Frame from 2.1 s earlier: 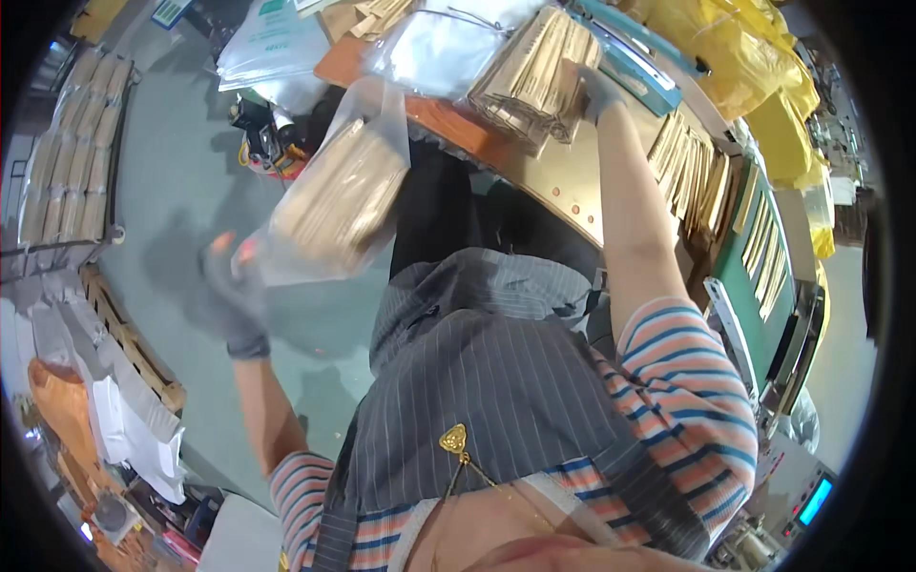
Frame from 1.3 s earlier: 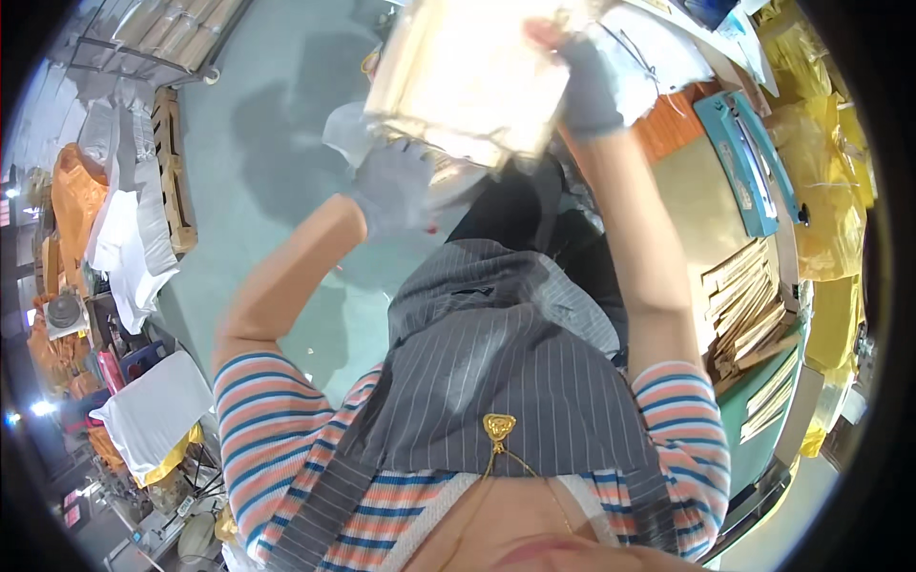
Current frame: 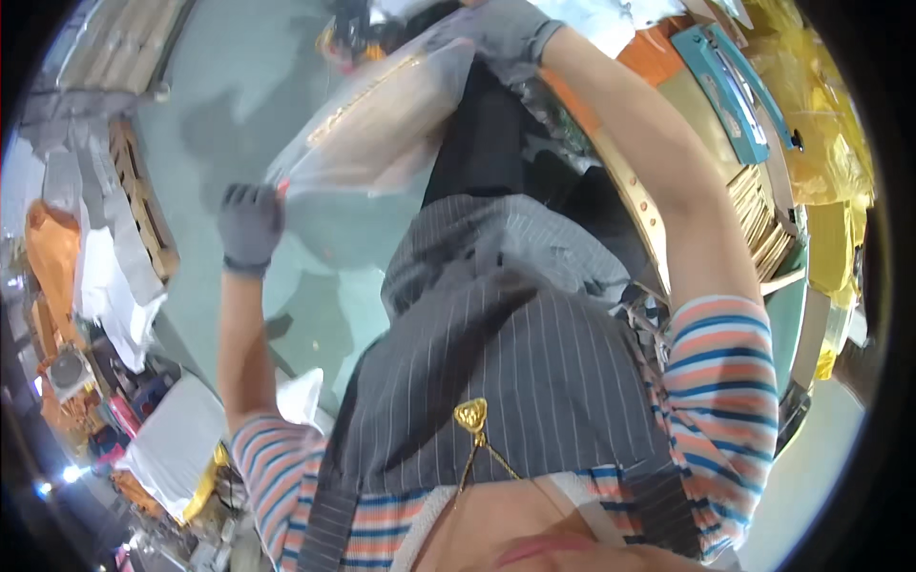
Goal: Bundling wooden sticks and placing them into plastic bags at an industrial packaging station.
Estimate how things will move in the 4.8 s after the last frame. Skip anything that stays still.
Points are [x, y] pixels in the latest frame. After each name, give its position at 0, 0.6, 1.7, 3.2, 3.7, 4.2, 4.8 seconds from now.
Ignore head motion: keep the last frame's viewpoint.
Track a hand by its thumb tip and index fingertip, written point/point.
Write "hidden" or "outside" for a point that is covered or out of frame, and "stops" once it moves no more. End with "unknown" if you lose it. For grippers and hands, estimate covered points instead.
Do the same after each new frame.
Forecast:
large translucent plastic sack: [379, 122] [419, 114] [508, 56] stops
stack of sealed stick packs: [384, 117] [374, 94] stops
bundle of paper-wrapped sticks: [759, 226] [759, 226] [778, 198] [666, 272] [694, 263] [779, 218] [724, 166]
small clear plastic bag: hidden hidden hidden [729, 155] [711, 236] [795, 233] [736, 165]
left hand: [277, 190]/[270, 195] [367, 63]/[346, 41] [748, 217]/[768, 177] [723, 155]/[704, 158] [693, 253]/[687, 246] [780, 143]/[769, 135] [727, 151]/[717, 142]
right hand: [480, 36]/[480, 30] [591, 77]/[607, 44] [763, 222]/[784, 193] [717, 218]/[703, 183] [700, 256]/[702, 261] [793, 230]/[793, 227] [768, 143]/[765, 152]

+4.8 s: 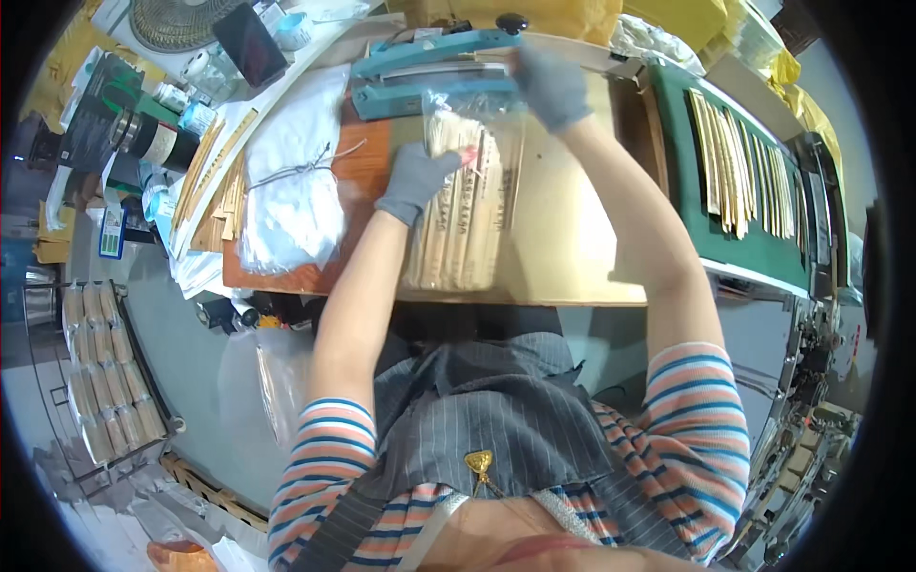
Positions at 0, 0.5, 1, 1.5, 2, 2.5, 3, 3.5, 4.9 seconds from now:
bundle of paper-wrapped sticks: [462, 203] [452, 146] [433, 150] [427, 190] stops
small clear plastic bag: [462, 194] [452, 146] [433, 150] [427, 190] stops
single brown paper stick sleeve: hidden hidden hidden [279, 133] [387, 196] [411, 233] [423, 274] [399, 236] [206, 160]
few bare wooden sticks: hidden hidden hidden hidden hidden hidden hidden [415, 156] [479, 178]
left hand: [472, 156]/[466, 151] [437, 109]/[430, 110] [431, 118]/[410, 120] [264, 180]/[268, 178] [327, 254]/[341, 256] [428, 264]/[424, 229] [375, 273]/[408, 263] [387, 299]/[407, 313] [210, 218]/[200, 208]
right hand: [494, 77]/[509, 82] [500, 44]/[514, 45] [514, 58]/[537, 52] [499, 149]/[498, 135] [455, 136]/[440, 147] [420, 243]/[419, 248] [475, 180]/[445, 197] [417, 198]/[405, 205] [478, 99]/[467, 103]

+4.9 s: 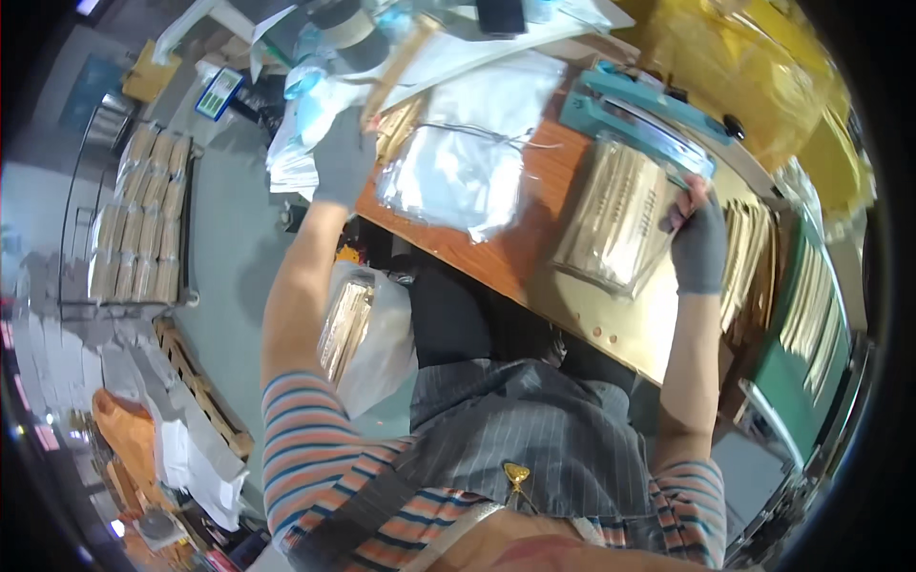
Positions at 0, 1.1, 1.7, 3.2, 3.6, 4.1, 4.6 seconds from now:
bunch of crumpled paper sleeves: hidden [604, 248] [635, 299] [623, 359] [652, 346] [664, 347] hidden
few bare wooden sticks: [664, 243] [717, 280] [663, 386] [614, 466] [777, 276] [775, 310] [829, 378]
left hand: [374, 128]/[367, 112] [606, 328]/[597, 320] [593, 344]/[581, 324] [616, 361]/[627, 343] [611, 338]/[602, 349] [637, 345]/[620, 348] [773, 20]/outside
right hand: [699, 181]/[685, 176] [683, 284]/[675, 261] [656, 332]/[653, 304] [699, 421]/[691, 381] [731, 294]/[716, 265] [769, 314]/[753, 292] [845, 356]/[840, 344]

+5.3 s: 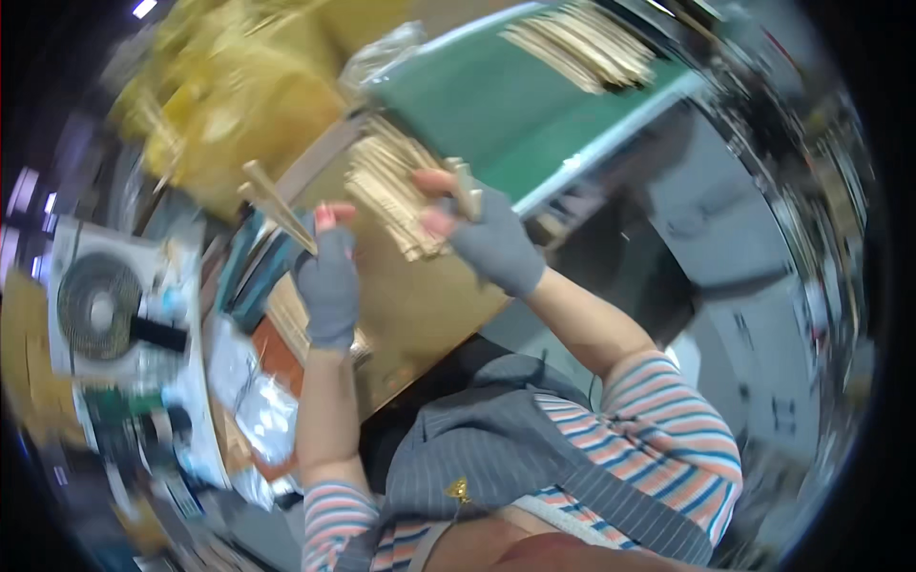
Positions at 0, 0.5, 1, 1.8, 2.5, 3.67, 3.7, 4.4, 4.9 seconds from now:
bundle of paper-wrapped sticks: [398, 186] [398, 186] [398, 186] [374, 265] [337, 369] [411, 428] [414, 422] [411, 422] [349, 328]
small clear plastic bag: hidden hidden hidden hidden hidden [321, 392] [325, 388] [402, 411] [348, 317]
left hand: [360, 211]/[377, 217] [417, 266]/[403, 248] [357, 329]/[354, 323] [340, 237]/[357, 237] [390, 380]/[360, 326] [323, 383]/[330, 376] [320, 391]/[330, 382] [403, 443]/[407, 438] [291, 341]/[296, 339]
right hand: [422, 234]/[413, 207] [804, 228]/[802, 226] [609, 231]/[631, 187] [350, 246]/[371, 236] [336, 384]/[305, 298] [359, 360]/[342, 347] [356, 367]/[343, 356] [425, 420]/[411, 409] [352, 253]/[347, 237]

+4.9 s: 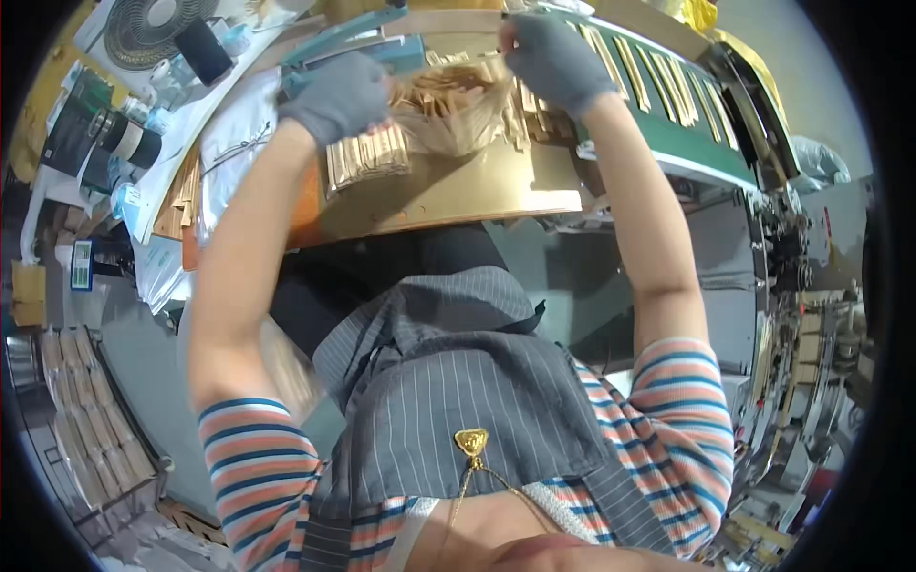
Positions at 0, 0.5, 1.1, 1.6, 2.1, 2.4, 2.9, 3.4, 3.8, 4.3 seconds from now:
large translucent plastic sack: [286, 372] [286, 372] [286, 372] [286, 372] [286, 372] [286, 372] [261, 402] [240, 368] [224, 349] [224, 349]
bundle of paper-wrapped sticks: [366, 154] [366, 154] [366, 154] [366, 154] [366, 154] [392, 197] [239, 413] [239, 358] hidden hidden
small clear plastic bag: [366, 154] [366, 154] [366, 154] [366, 154] [366, 154] [392, 197] [239, 413] [239, 358] hidden hidden
teal heat sealer with lever: [358, 46] [358, 46] [359, 43] [345, 62] [352, 52] stops
bundle of paper-wrapped sticks: [451, 107] [460, 96] [377, 139] [368, 112] [376, 114] [371, 164] [226, 406] [226, 353] stops
small clear plastic bag: [451, 103] [460, 93] [377, 134] [369, 114] [376, 112] [371, 162] [226, 406] [226, 353] stops
bundle of paper-wrapped sticks: [541, 117] [541, 117] [541, 117] [541, 117] [541, 117] [541, 117] [541, 117] [541, 117] [494, 106] [464, 143]
left hand: [389, 83]/[383, 91] [415, 51]/[421, 51] [374, 103]/[374, 102] [362, 78]/[359, 89] [347, 98]/[328, 119] [340, 153]/[347, 152] [300, 448]/[284, 447] [236, 399]/[225, 382] [394, 127]/[382, 125] [460, 86]/[454, 103]
right hand: [512, 56]/[510, 49] [529, 40]/[530, 28] outside [397, 20]/[406, 22] [389, 72]/[425, 54] [388, 163]/[373, 157] [239, 361]/[214, 374] [238, 266]/[212, 220] [511, 62]/[549, 70] [462, 90]/[456, 106]

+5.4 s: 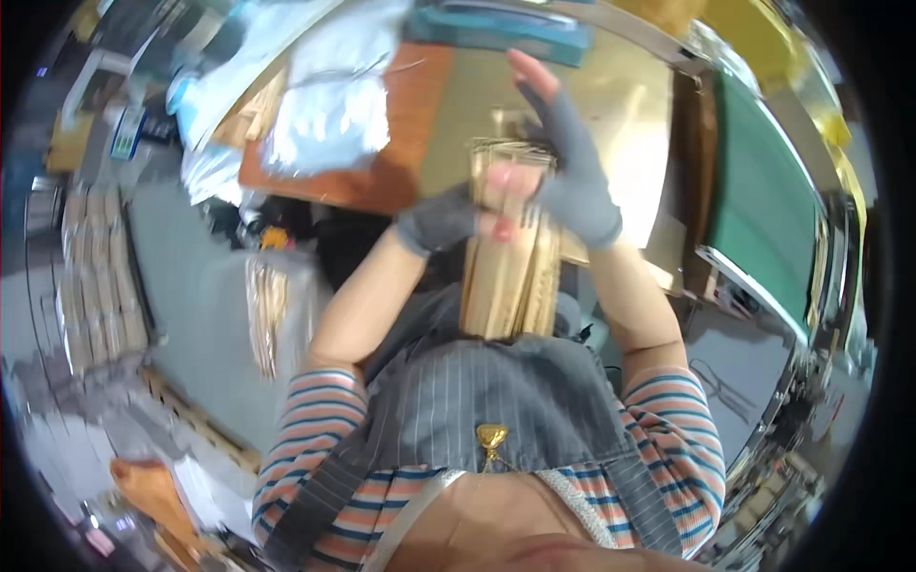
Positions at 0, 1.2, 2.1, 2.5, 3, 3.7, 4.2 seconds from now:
teal heat sealer with lever: [501, 26] [501, 26] [501, 26] [501, 26] [525, 13] [501, 20] [530, 18]
bundle of paper-wrapped sticks: [511, 243] [558, 319] [681, 173] [683, 148] [530, 128] [505, 77] [469, 108]
small clear plastic bag: hidden [532, 159] [647, 115] [629, 102] [527, 126] [500, 87] [455, 109]
long uncut paper sleeve strip: hidden hidden [807, 261] [807, 261] [807, 261] [807, 261] [762, 259]
left hand: [511, 230]/[539, 185] [548, 230]/[571, 201] [584, 37]/[575, 25] [625, 54]/[623, 60] [539, 95]/[536, 87] [505, 43]/[499, 43] [493, 64]/[480, 35]
right hand: [497, 171]/[501, 96] [565, 179]/[551, 153] [714, 132]/[718, 126] [651, 116]/[687, 83] [607, 1]/[622, 15] [578, 5]/[586, 10] [773, 194]/[781, 207]

